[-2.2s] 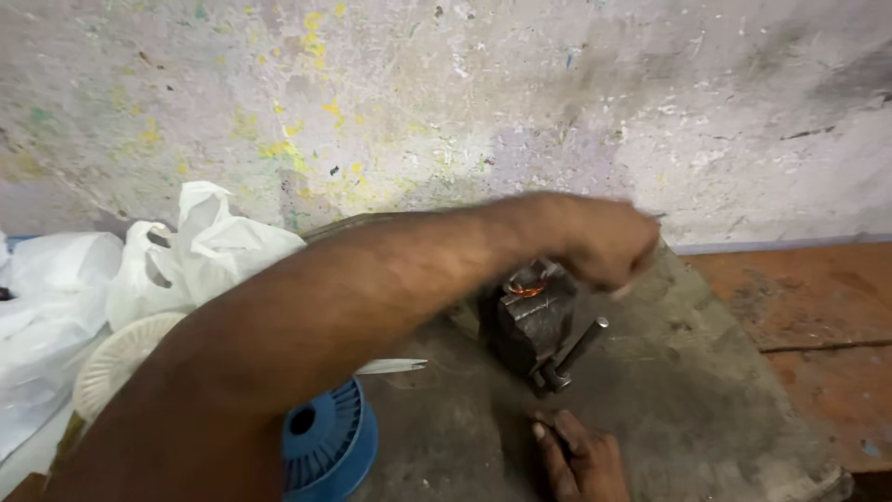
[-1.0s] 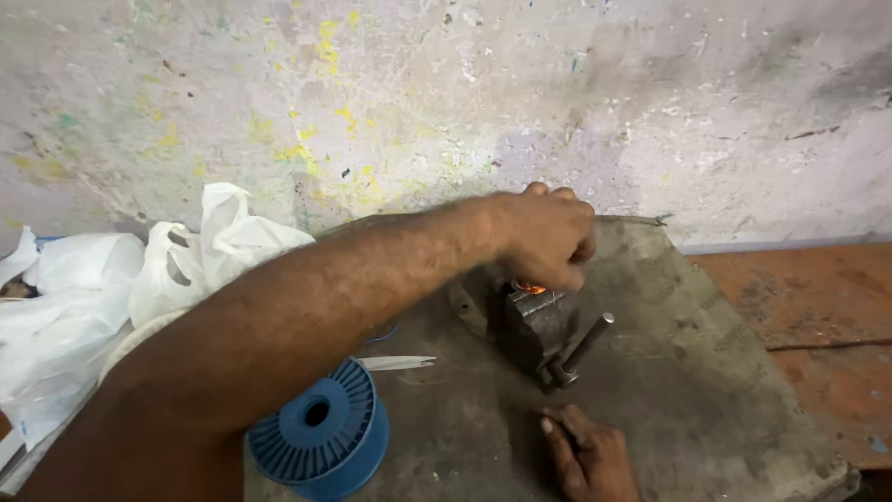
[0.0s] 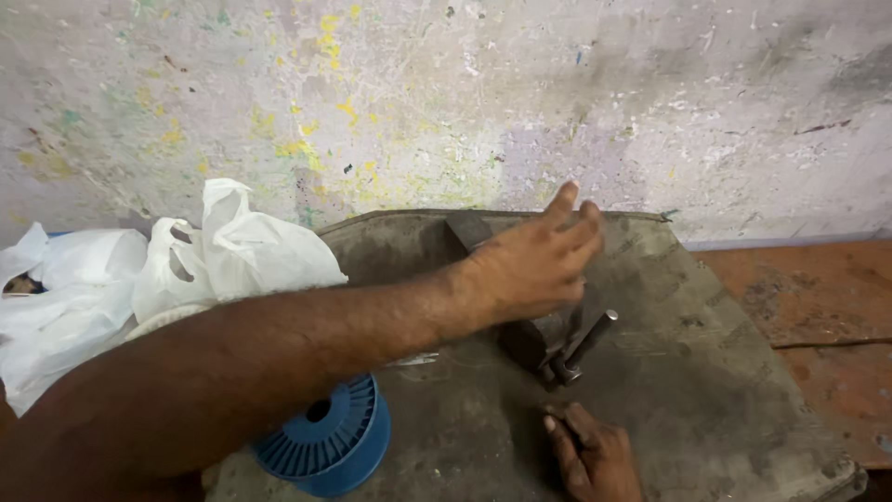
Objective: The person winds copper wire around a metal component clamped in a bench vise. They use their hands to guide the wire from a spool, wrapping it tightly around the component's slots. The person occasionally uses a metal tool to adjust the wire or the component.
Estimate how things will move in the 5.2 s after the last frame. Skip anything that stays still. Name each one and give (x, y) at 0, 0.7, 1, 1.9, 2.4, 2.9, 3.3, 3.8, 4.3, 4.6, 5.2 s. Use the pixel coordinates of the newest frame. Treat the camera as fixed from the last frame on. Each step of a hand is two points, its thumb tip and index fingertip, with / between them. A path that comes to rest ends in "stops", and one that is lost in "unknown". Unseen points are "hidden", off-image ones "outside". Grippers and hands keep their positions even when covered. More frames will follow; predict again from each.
left hand: (546, 281)/(537, 260) (521, 249)/(536, 243) (536, 267)/(542, 250) (538, 254)/(545, 241) (552, 269)/(558, 249) (543, 253)/(548, 244) (553, 261)/(555, 248) (548, 254)/(559, 240) (546, 270)/(561, 247) (558, 269)/(573, 242) (550, 243)/(557, 237)

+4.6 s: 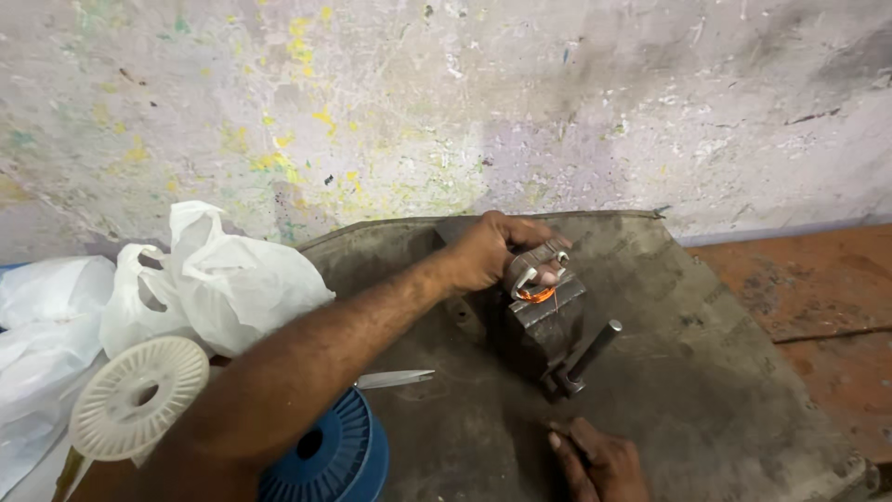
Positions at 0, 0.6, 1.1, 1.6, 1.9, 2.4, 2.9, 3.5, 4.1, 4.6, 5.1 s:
thin copper wire strand: (553, 293) (554, 290) (554, 290) (551, 288) (534, 279) (546, 281) (555, 280) (546, 296) (534, 295) (567, 313) (557, 303)
left hand: (553, 280)/(567, 251) (543, 252)/(549, 245) (536, 258)/(546, 243) (535, 265)/(543, 255) (532, 263)/(543, 251) (536, 264)/(542, 253) (535, 266)/(540, 255) (530, 261)/(538, 251) (530, 264)/(534, 258) (527, 265)/(537, 249) (528, 267)/(540, 254)
right hand: (558, 438)/(556, 427) (559, 436)/(556, 419) (615, 449)/(601, 427) (606, 351)/(607, 314) (560, 304)/(534, 274) (581, 275)/(573, 263) (569, 261)/(567, 264) (568, 351)/(560, 314) (557, 331)/(534, 295) (560, 380)/(594, 344) (588, 429)/(576, 387)

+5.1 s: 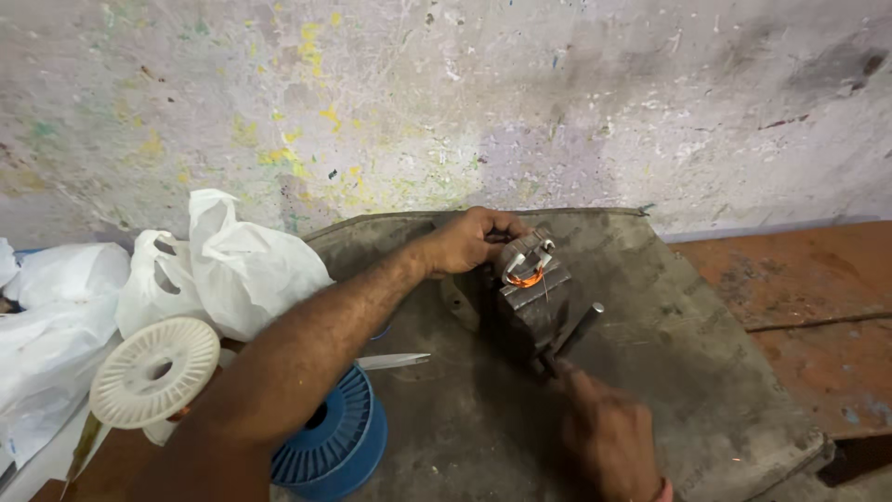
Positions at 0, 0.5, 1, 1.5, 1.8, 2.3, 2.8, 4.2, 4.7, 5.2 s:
thin copper wire strand: (546, 290) (545, 296) (590, 314) (555, 286) (546, 284) (532, 281) (533, 276) (548, 274) (548, 288) (540, 288)
left hand: (519, 256)/(530, 244) (522, 356)/(552, 336) (541, 337)/(540, 336) (520, 300)/(506, 293) (526, 296)/(505, 296) (527, 306)/(523, 280) (495, 223)/(494, 175) (495, 258)/(512, 228) (502, 260)/(523, 235) (490, 263)/(519, 249)
right hand: (574, 407)/(563, 368) (564, 429)/(566, 405) (641, 322)/(642, 311) (584, 279)/(595, 290) (547, 288)/(556, 293) (543, 281)/(548, 286) (543, 277)/(545, 279) (570, 292)/(559, 270) (585, 342)/(566, 305) (568, 393)/(548, 363)

